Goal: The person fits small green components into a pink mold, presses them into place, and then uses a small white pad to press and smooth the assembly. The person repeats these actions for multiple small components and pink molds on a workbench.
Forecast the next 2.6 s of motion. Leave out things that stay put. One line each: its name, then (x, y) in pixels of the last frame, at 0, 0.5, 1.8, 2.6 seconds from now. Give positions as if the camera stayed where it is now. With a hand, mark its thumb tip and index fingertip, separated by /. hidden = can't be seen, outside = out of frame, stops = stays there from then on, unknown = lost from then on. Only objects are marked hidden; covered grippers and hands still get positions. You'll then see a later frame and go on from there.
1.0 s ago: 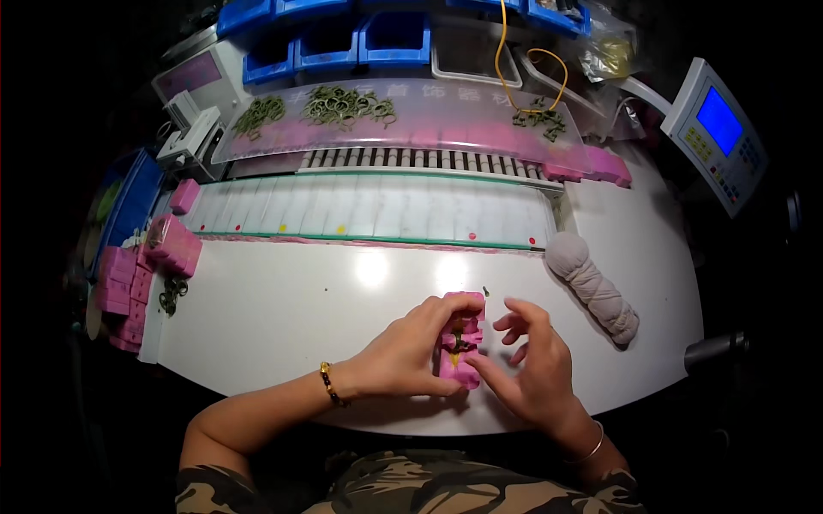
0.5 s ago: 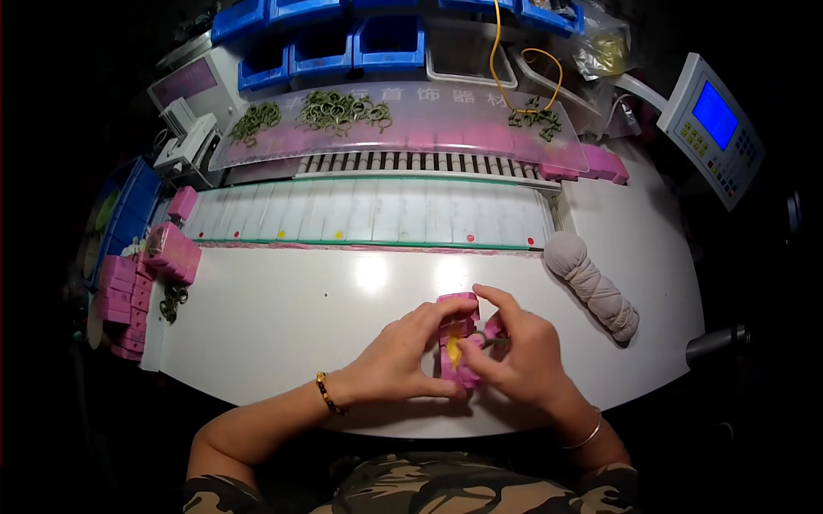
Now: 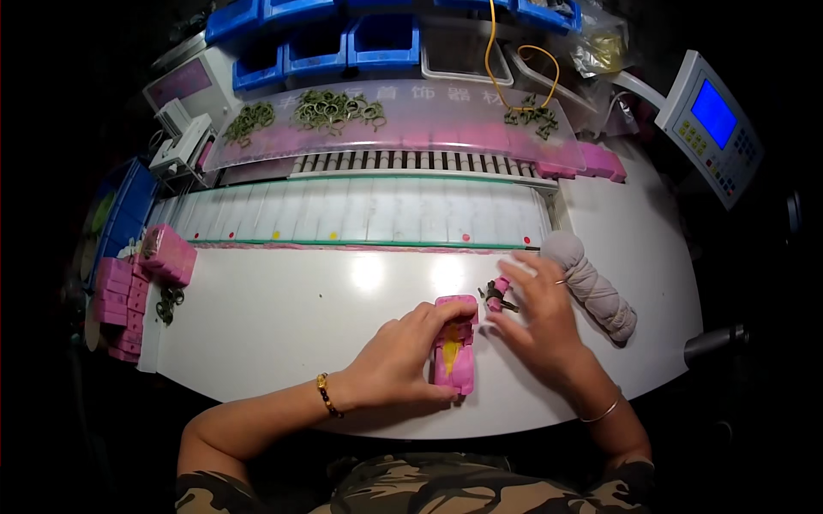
pink rubber mold: (454, 346) (455, 343) (459, 376) (459, 376)
small pink insert with green ring: (496, 294) (497, 296) (494, 298) (477, 276)
white cloth pad: (588, 285) (578, 260) (600, 294) (600, 294)
left hand: (455, 396)/(468, 307) (457, 394)/(461, 294) (451, 417)/(456, 413) (472, 296)/(478, 268)
right hand: (502, 311)/(512, 265) (579, 288)/(591, 235) (512, 292)/(495, 275) (485, 291)/(496, 271)

